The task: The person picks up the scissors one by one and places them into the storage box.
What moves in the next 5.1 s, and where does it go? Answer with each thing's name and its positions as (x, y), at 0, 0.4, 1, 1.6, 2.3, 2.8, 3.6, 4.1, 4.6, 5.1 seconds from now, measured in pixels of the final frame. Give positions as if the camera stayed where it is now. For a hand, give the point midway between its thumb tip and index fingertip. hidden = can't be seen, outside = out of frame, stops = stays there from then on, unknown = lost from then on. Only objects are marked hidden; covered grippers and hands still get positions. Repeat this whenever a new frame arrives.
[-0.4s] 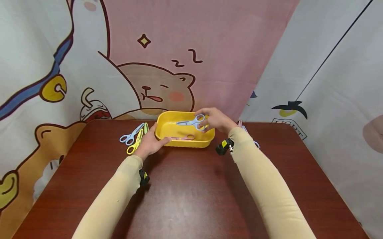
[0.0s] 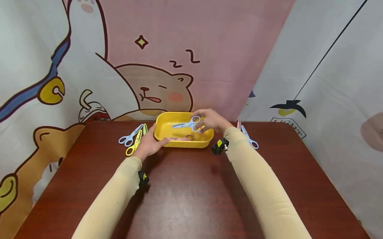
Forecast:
light blue scissors: (188, 124) (186, 126) (182, 129) (182, 133) (179, 135) stops
right hand: (197, 123) (195, 125) (192, 125) (190, 128) (189, 128) (189, 126) (197, 122) (209, 120) (218, 119) (226, 122)

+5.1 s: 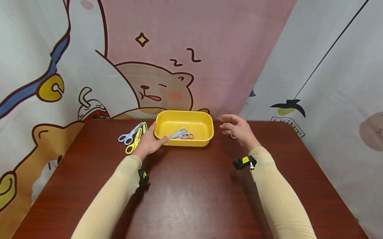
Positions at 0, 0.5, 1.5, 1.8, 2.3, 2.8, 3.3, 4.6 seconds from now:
pink scissors: hidden hidden (238, 130) (238, 131) (239, 130) (238, 130) (235, 131) (230, 130)
right hand: (227, 121) (235, 124) (244, 128) (245, 130) (242, 132) (240, 134) (238, 136) (234, 134)

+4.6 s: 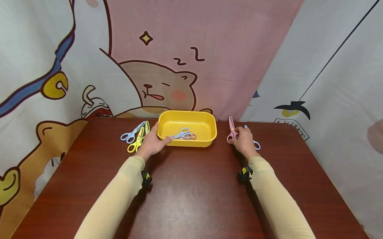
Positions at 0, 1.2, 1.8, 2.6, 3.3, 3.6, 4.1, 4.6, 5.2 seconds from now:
pink scissors: (233, 131) (229, 133) (231, 130) (235, 126) (234, 123) (233, 123) (231, 121) (227, 121) (221, 121)
right hand: (237, 135) (236, 134) (241, 130) (246, 126) (245, 124) (245, 122) (243, 121) (239, 121) (232, 121)

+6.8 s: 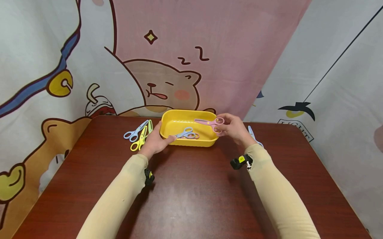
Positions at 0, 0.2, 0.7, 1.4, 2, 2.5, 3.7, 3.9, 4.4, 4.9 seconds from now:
pink scissors: (211, 123) (209, 124) (205, 125) (201, 128) (199, 129) (191, 130) stops
right hand: (220, 123) (219, 123) (215, 124) (210, 126) (209, 130) (209, 130) (216, 125) (219, 125) (226, 126) (234, 125)

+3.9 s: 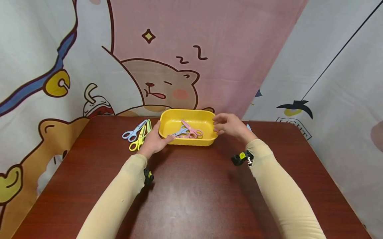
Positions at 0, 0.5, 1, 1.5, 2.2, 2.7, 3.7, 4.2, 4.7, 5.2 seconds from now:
light blue scissors: (249, 129) (249, 129) (249, 129) (249, 129) (249, 129) (249, 129) (253, 137) stops
right hand: (217, 124) (225, 125) (233, 124) (241, 124) (251, 127) (256, 132) (259, 140) (257, 142) stops

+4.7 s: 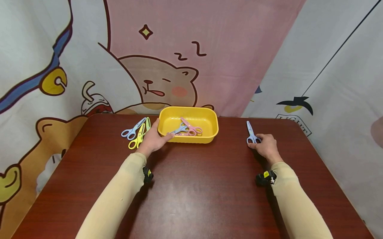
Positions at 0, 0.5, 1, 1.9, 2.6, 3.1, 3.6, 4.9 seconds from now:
light blue scissors: (252, 135) (251, 134) (249, 133) (245, 134) (244, 134) (243, 130) (242, 127) (236, 124)
right hand: (257, 140) (257, 141) (256, 138) (255, 137) (254, 137) (253, 133) (252, 129) (246, 126)

